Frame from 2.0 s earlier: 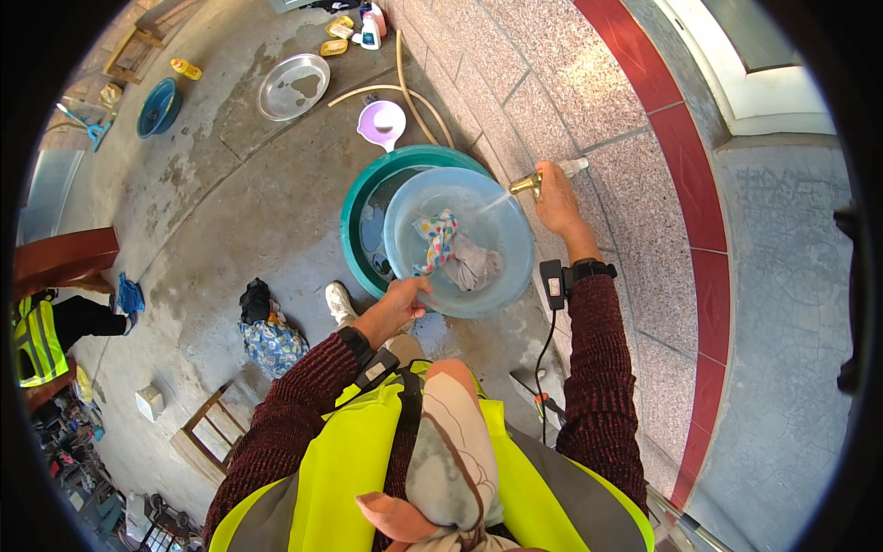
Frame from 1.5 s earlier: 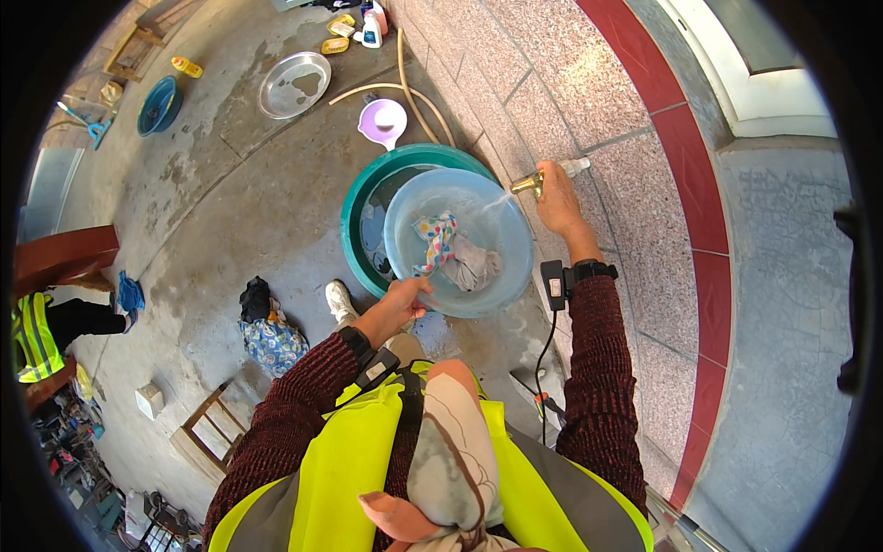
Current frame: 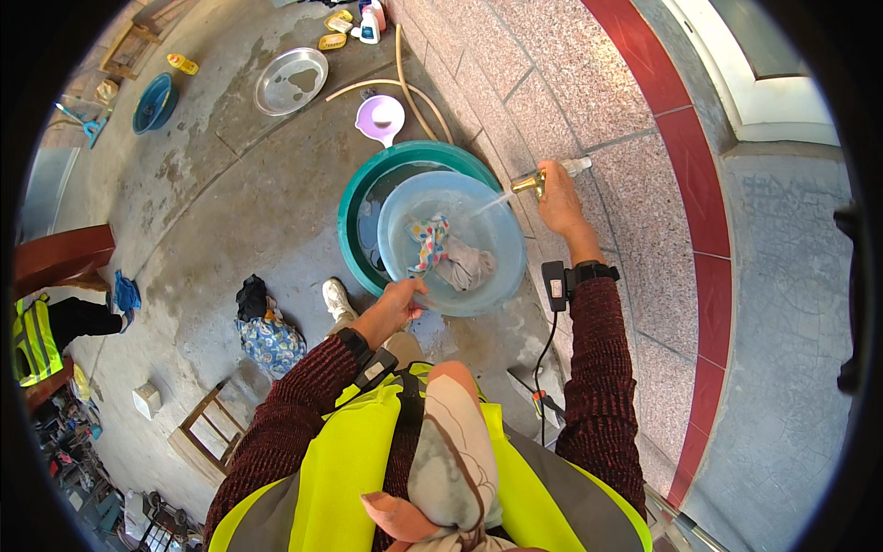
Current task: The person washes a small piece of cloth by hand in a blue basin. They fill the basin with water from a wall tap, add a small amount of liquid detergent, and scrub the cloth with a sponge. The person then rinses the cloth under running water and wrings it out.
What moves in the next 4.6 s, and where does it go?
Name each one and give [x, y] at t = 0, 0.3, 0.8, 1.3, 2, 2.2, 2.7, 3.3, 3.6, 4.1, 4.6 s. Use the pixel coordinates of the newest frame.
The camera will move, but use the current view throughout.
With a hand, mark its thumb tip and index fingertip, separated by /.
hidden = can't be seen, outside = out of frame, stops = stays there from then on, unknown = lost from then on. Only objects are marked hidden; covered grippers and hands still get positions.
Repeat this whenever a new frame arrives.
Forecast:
light blue plastic basin: [453, 244] [449, 244] [448, 241] [459, 233] [451, 233] [455, 236] [468, 228] [456, 230] [458, 231] [452, 229] [451, 229]
left hand: [424, 286]/[424, 286] [423, 285]/[423, 285] [418, 283]/[418, 284] [423, 276]/[424, 273] [400, 265]/[401, 264] [400, 256]/[398, 259] [440, 278]/[434, 283] [414, 271]/[414, 268] [418, 273]/[419, 269] [414, 273]/[413, 271] [413, 272]/[412, 273]
right hand: [545, 193]/[541, 167] [546, 193]/[542, 167] [549, 192]/[544, 168] [548, 191]/[547, 162] [491, 281]/[486, 277] [486, 289]/[483, 283] [462, 291]/[467, 286] [460, 315]/[461, 309] [544, 262]/[555, 244] [557, 189]/[542, 167] [556, 186]/[544, 170]

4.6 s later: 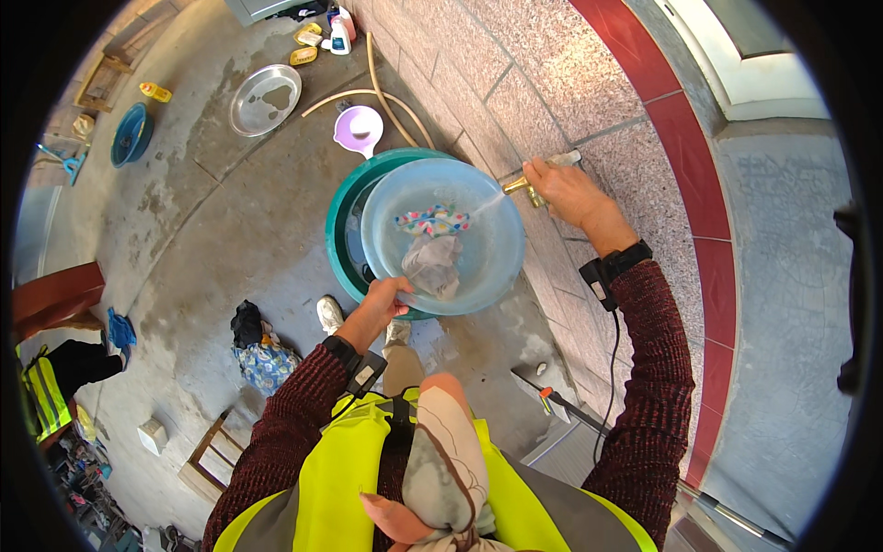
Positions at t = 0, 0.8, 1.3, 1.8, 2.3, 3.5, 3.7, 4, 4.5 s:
light blue plastic basin: [443, 236] [439, 245] [453, 263] [465, 267] [470, 258] stops
left hand: [409, 284]/[408, 284] [403, 294]/[403, 295] [412, 311]/[412, 310] [422, 311]/[421, 312] [426, 302]/[425, 300] [432, 300]/[430, 301] stops
right hand: [548, 182]/[534, 167] [547, 183]/[531, 164] [548, 189]/[529, 164] [547, 187]/[529, 167] [549, 192]/[528, 165] [551, 204]/[527, 162] [550, 197]/[527, 164] stops

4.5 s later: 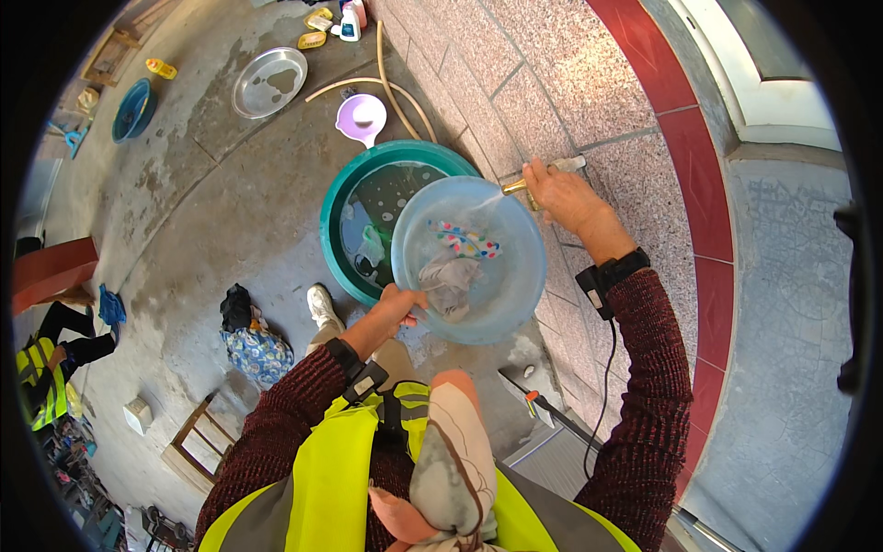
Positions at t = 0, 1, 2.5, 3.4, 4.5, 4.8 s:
light blue plastic basin: [469, 259] [466, 258] [460, 251] [291, 267] [138, 176] [140, 139]
left hand: [424, 300]/[423, 299] [424, 297]/[422, 300] [418, 294]/[417, 296] [262, 328]/[266, 326] [115, 228]/[119, 225] [112, 187]/[115, 184]
right hand: [550, 197]/[531, 166] [549, 199]/[531, 166] [501, 188]/[536, 171] [506, 212]/[508, 171] [270, 119]/[284, 115] [170, 97]/[185, 95]

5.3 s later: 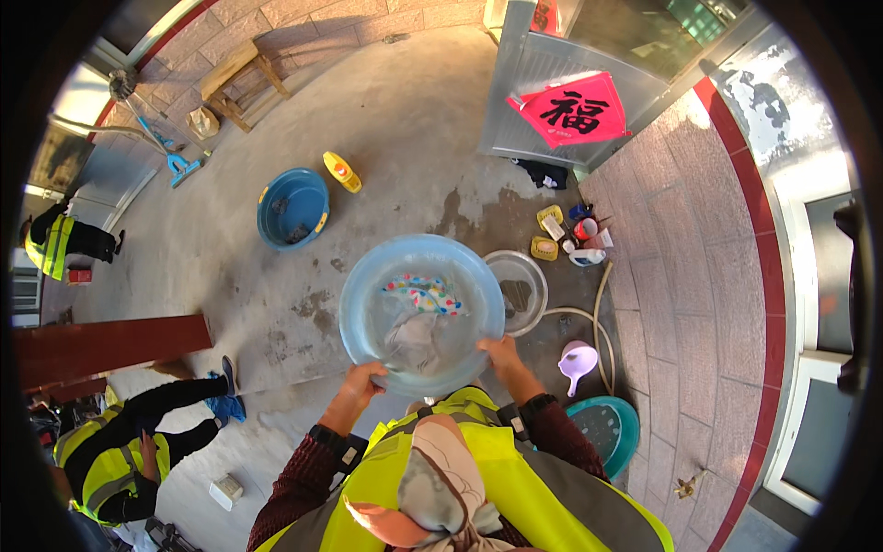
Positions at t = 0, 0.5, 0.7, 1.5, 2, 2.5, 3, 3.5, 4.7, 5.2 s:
light blue plastic basin: [422, 315] [433, 238] [441, 226] [442, 229] [443, 222] stops
colourful polka-dot cloth: [422, 294] [422, 294] [422, 294] [422, 294] [422, 294] [452, 228] [454, 220] [450, 217] [451, 211] [448, 227]
left hand: [382, 371]/[382, 364] [355, 281]/[359, 283] [356, 258]/[361, 261] [402, 190]/[407, 191] [431, 174]/[437, 176] stops
right hand: [477, 345]/[477, 339] [472, 278]/[473, 273] [466, 263]/[471, 259] [456, 252]/[460, 252] [452, 226]/[454, 212] [450, 218]/[454, 211] [453, 216]/[454, 207] [448, 212]/[449, 201] [469, 200]/[468, 202] [454, 210]/[458, 209]

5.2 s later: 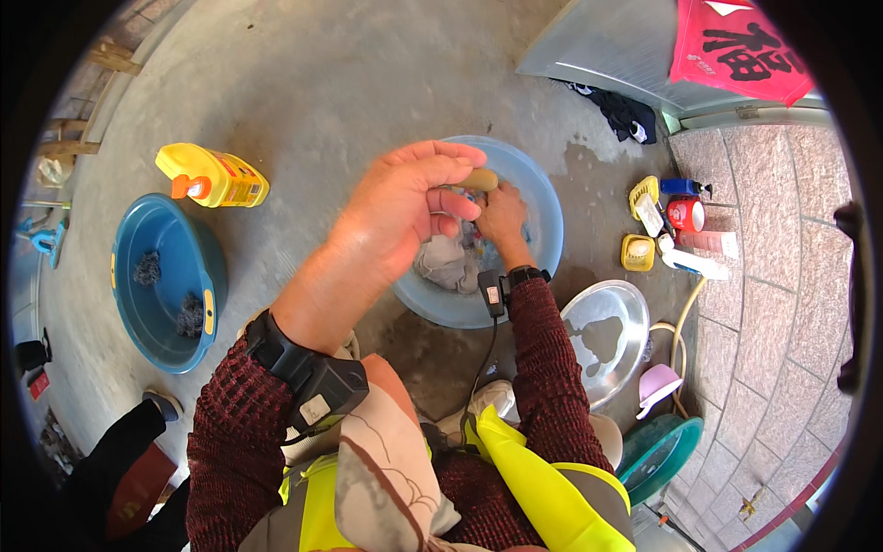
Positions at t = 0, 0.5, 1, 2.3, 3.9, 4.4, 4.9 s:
colourful polka-dot cloth: [477, 237] [490, 210] [504, 199] [501, 198] [500, 217] stops
light grey cloth: [446, 262] [446, 262] [446, 262] [446, 262] [457, 260] [481, 266] [506, 253]
left hand: [460, 162]/[476, 160] [465, 162]/[484, 162] [466, 161]/[485, 160] [479, 160]/[497, 161] [483, 166]/[500, 165] [488, 204]/[503, 176] [448, 251]/[447, 237]
right hand: [482, 195]/[489, 192] [503, 190]/[509, 181] [520, 183]/[523, 175] [493, 215]/[490, 218] [468, 248]/[477, 232] [510, 254]/[511, 245] [542, 247]/[546, 223]

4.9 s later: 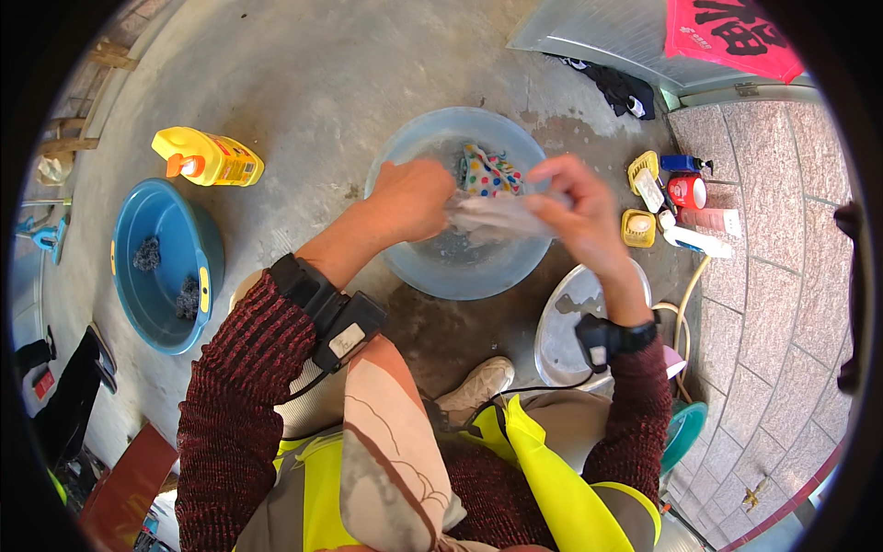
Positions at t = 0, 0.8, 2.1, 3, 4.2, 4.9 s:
light grey cloth: [494, 215] [455, 256] [423, 249] [456, 235] [564, 177] [600, 196]
left hand: [437, 219]/[437, 205] [461, 204]/[452, 187] [464, 165]/[448, 152] [448, 213]/[452, 166] [520, 202]/[521, 161] [557, 202]/[536, 160]
right hand: [532, 209]/[535, 185] [451, 213]/[451, 215] [435, 226]/[424, 207] [473, 242]/[474, 219] [565, 183]/[517, 167] [560, 185]/[544, 176]

